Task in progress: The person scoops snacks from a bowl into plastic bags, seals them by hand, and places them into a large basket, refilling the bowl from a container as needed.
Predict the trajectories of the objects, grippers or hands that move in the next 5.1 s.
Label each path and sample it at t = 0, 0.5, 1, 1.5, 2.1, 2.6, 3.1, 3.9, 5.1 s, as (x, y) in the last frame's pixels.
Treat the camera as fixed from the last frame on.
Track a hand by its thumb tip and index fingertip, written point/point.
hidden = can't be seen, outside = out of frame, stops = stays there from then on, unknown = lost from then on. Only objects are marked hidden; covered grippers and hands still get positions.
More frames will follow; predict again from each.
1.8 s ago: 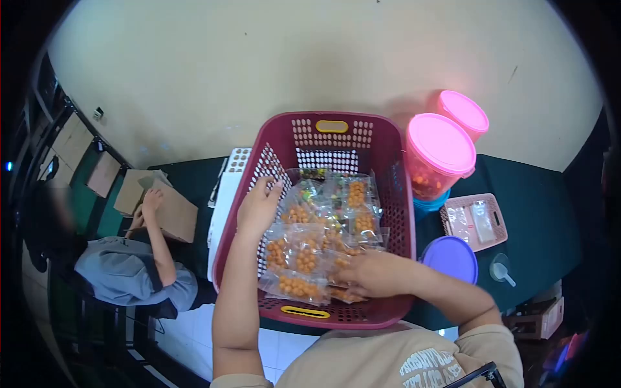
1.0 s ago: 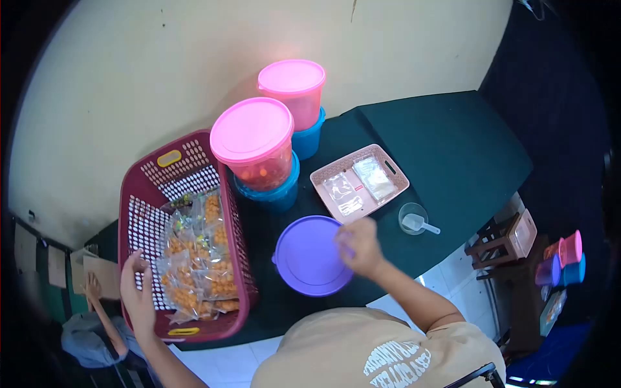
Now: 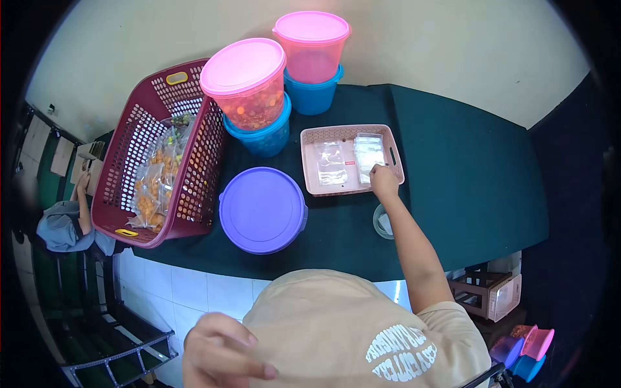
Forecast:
clear zip bag: (369, 159) (281, 204) (299, 251) (304, 268) (292, 267) (292, 265) (288, 266) (177, 253) (218, 249)
round purple lid: (262, 210) (262, 210) (262, 210) (262, 210) (262, 210) (262, 210) (262, 210) (255, 208) (234, 65)
left hand: outside (280, 227)/(287, 199) (286, 256)/(289, 247) (322, 283)/(304, 238) (305, 279)/(286, 237) (304, 275)/(287, 234) (297, 270)/(282, 240) (188, 257)/(165, 237) (223, 246)/(211, 229)
right hand: (374, 173)/(375, 174) (304, 265)/(300, 256) (319, 256)/(320, 244) (301, 269)/(327, 266) (298, 262)/(309, 268) (306, 273)/(305, 259) (286, 271)/(294, 249) (281, 248)/(279, 241) (386, 223)/(400, 210)

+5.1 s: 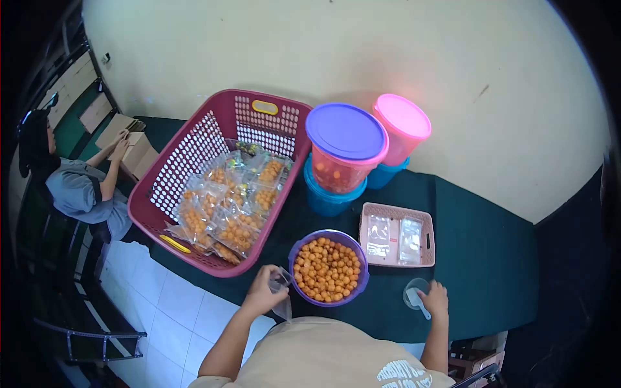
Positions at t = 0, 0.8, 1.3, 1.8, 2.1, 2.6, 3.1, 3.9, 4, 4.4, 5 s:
clear zip bag: (280, 292) (308, 298) (314, 309) (320, 313) (319, 311) (325, 300) (319, 297) (324, 297) (328, 295) (339, 298) (342, 300)
translucent plastic scoop: (417, 301) (405, 292) (355, 291) (364, 298) (358, 307) (356, 303) (359, 292) (364, 285) (362, 288) (363, 293) (368, 293)
left hand: (287, 291)/(278, 272) (314, 299)/(309, 279) (324, 311)/(318, 291) (330, 315)/(323, 296) (331, 313)/(324, 294) (336, 307)/(328, 285) (329, 302)/(320, 279) (329, 309)/(323, 281) (335, 308)/(328, 278) (344, 311)/(337, 277) (346, 314)/(340, 279)
right hand: (418, 295)/(430, 287) (420, 303)/(421, 304) (367, 297)/(371, 296) (378, 303)/(381, 298) (372, 310)/(374, 310) (369, 305)/(370, 311) (381, 297)/(376, 304) (396, 286)/(399, 289) (394, 286)/(398, 288) (396, 287)/(402, 289) (402, 279)/(406, 282)

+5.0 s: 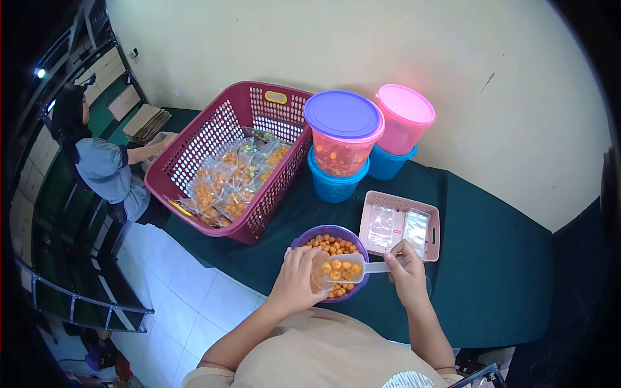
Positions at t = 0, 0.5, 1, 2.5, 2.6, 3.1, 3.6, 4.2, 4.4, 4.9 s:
clear zip bag: (320, 273) (328, 278) (309, 301) (269, 281) (269, 280) (305, 273) (317, 279) (321, 276) (319, 278) (282, 282)
translucent plastic scoop: (347, 269) (338, 274) (322, 302) (318, 271) (320, 271) (335, 268) (343, 269) (348, 268) (344, 268) (356, 257)
left hand: (325, 290)/(319, 249) (334, 291)/(331, 252) (324, 308)/(355, 277) (286, 281)/(285, 268) (288, 281)/(286, 267) (308, 285)/(304, 261) (324, 289)/(320, 262) (328, 288)/(323, 260) (335, 289)/(334, 260) (285, 283)/(296, 262)
right hand: (383, 256)/(389, 261) (355, 242)/(365, 238) (320, 294)/(323, 282) (345, 280)/(337, 274) (350, 278)/(342, 274) (365, 265)/(363, 262) (365, 262)/(375, 258) (368, 259)/(381, 252) (364, 260)/(370, 249) (372, 250)/(376, 241)

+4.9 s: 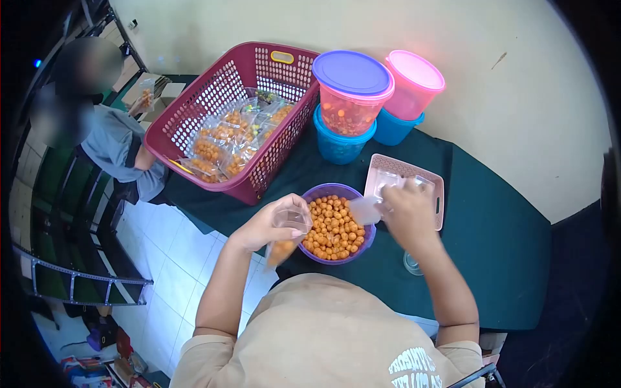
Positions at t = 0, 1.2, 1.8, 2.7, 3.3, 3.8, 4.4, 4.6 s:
clear zip bag: (286, 236) (328, 230) (274, 224) (255, 229) (256, 223) (264, 220) (267, 232) (271, 226)
round purple lid: (351, 73) (351, 73) (351, 73) (350, 73) (346, 214) (337, 225) (331, 221) (325, 210)
translucent plastic scoop: (367, 210) (356, 215) (440, 255) (429, 260) (422, 263) stops
purple snack bowl: (334, 224) (334, 224) (334, 224) (334, 224) (334, 224) (334, 224) (331, 224) (325, 214)
left hand: (290, 235)/(302, 214) (339, 241)/(329, 214) (261, 197)/(272, 180) (266, 239)/(260, 221) (265, 233)/(259, 215) (277, 231)/(268, 208) (279, 233)/(265, 203) (277, 225)/(258, 196)
right hand: (381, 206)/(385, 197) (375, 203)/(383, 199) (449, 259)/(453, 260) (350, 97)/(351, 87) (365, 258)/(358, 254) (369, 262)/(360, 257) (354, 261)/(352, 253) (346, 250)/(345, 241)

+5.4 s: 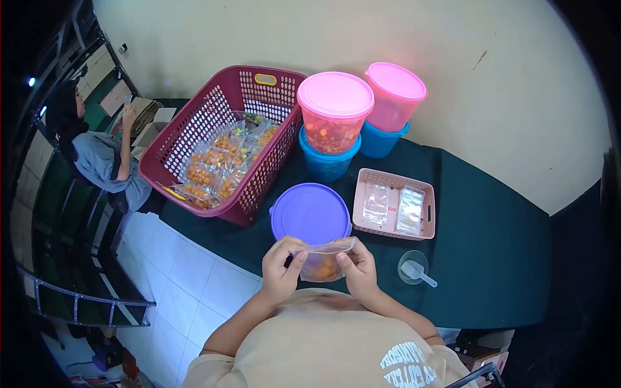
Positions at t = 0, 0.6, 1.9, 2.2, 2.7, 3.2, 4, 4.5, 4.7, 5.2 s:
clear zip bag: (323, 261) (324, 257) (329, 252) (333, 251) (304, 250) (226, 224) (174, 143) (189, 144) stops
left hand: (306, 252)/(305, 252) (314, 257)/(310, 257) (322, 264)/(312, 266) (320, 259)/(311, 257) (304, 259)/(306, 249) (238, 231)/(235, 227) (185, 158)/(198, 154) (195, 153)/(201, 152) (198, 158)/(203, 154) (197, 161)/(204, 149)
right hand: (337, 255)/(329, 247) (337, 260)/(335, 256) (341, 251)/(343, 248) (349, 248)/(351, 245) (314, 249)/(328, 239) (264, 229)/(262, 227) (190, 169)/(202, 161) (202, 161)/(209, 157) (207, 156)/(210, 157) (200, 160)/(211, 155)

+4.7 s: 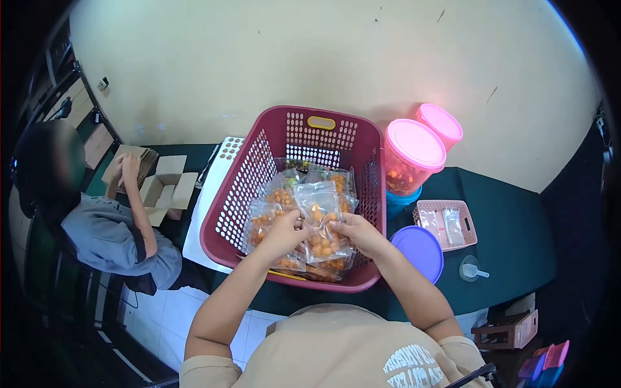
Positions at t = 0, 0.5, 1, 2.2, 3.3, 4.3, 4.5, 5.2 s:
clear zip bag: (321, 220) (322, 219) (314, 211) (327, 218) (385, 252) hidden hidden hidden
clear zip bag: hidden hidden hidden hidden (464, 226) (465, 223) (462, 242) (460, 281)
left hand: (316, 228)/(310, 221) (315, 232)/(310, 215) (319, 230)/(305, 206) (311, 232)/(302, 219) (416, 280)/(414, 281) (445, 275)/(443, 271) (462, 276)/(458, 253) (460, 291)/(462, 254)
right hand: (328, 224)/(322, 223) (325, 230)/(323, 221) (326, 240)/(323, 228) (335, 214)/(327, 210) (458, 244)/(460, 242) (463, 226)/(461, 227) (474, 243)/(469, 244) (463, 283)/(460, 285)

